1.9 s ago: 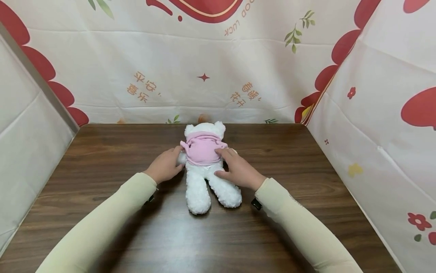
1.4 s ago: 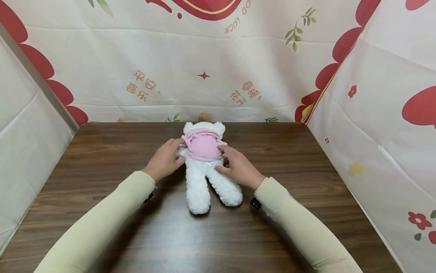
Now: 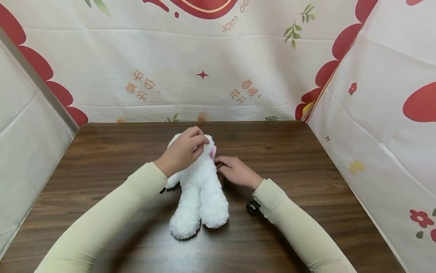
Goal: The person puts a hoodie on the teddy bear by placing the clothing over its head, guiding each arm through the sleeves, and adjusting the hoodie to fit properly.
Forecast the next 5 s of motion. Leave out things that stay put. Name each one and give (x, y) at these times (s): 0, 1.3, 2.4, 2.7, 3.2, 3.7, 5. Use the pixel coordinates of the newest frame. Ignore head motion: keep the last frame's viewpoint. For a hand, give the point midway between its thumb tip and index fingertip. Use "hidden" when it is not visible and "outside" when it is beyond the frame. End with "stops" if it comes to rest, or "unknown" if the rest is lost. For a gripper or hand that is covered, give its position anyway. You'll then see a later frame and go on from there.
white teddy bear: (199, 176) (205, 184) (203, 180) (203, 181) (203, 179) (202, 179) (204, 183)
pink toy hoodie: (213, 152) (205, 155) (205, 156) (204, 159) (204, 155) (203, 154) (203, 161)
left hand: (211, 142) (210, 167) (197, 168) (196, 170) (196, 168) (196, 165) (197, 172)

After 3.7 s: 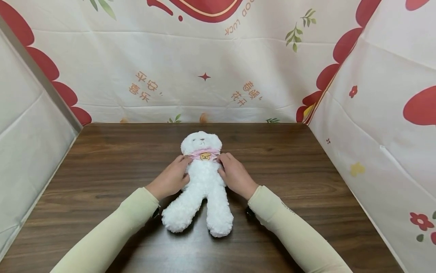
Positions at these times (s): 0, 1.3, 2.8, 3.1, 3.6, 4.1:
pink toy hoodie: (204, 155) (204, 161) (206, 166) (204, 161) (201, 162) (203, 168)
left hand: (197, 166) (198, 172) (197, 177) (196, 172) (193, 175) (195, 179)
right hand: (225, 165) (225, 169) (231, 173) (227, 168) (225, 171) (227, 176)

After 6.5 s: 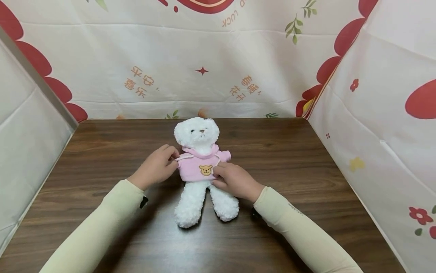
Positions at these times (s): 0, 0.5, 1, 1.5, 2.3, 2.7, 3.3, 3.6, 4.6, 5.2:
left hand: (184, 160) (183, 167) (196, 167) (205, 168) (206, 169) (205, 170) (205, 173) (204, 172) (209, 171) (209, 171)
right hand: (223, 181) (220, 176) (225, 163) (223, 156) (217, 159) (219, 155) (223, 156) (220, 159) (223, 160) (230, 154)

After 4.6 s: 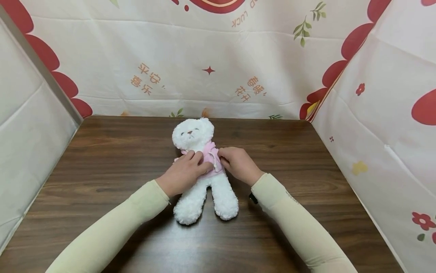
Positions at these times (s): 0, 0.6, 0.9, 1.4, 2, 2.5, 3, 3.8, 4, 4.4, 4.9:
left hand: (213, 170) (213, 171) (213, 170) (211, 163) (212, 166) (215, 164) (214, 167) (215, 166) (216, 166) (218, 165) (205, 154)
right hand: (228, 160) (235, 154) (236, 148) (234, 153) (238, 155) (233, 157) (242, 144) (246, 151) (245, 156) (227, 152) (226, 156)

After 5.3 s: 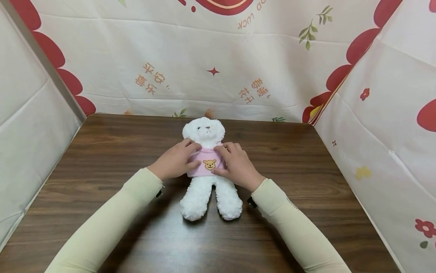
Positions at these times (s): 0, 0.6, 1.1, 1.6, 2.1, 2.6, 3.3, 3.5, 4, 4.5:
left hand: (207, 156) (191, 164) (199, 167) (199, 167) (196, 170) (193, 160) (193, 168) (193, 169) (186, 164) (184, 157)

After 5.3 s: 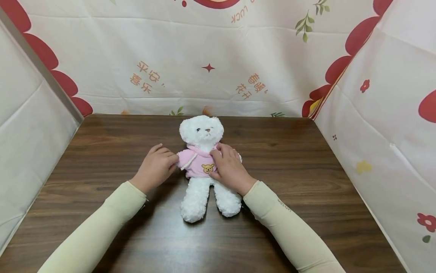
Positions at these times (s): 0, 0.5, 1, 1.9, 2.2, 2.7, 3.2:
white teddy bear: (209, 181) (210, 179) (207, 179) (203, 167) (204, 168) (206, 175) (203, 175)
pink toy hoodie: (202, 164) (203, 162) (205, 160) (203, 150) (204, 151) (204, 157) (203, 156)
left hand: (180, 164) (175, 151) (187, 156) (187, 161) (193, 166) (192, 176) (182, 154)
right hand: (217, 164) (219, 165) (221, 156) (231, 150) (228, 153) (226, 156) (230, 154)

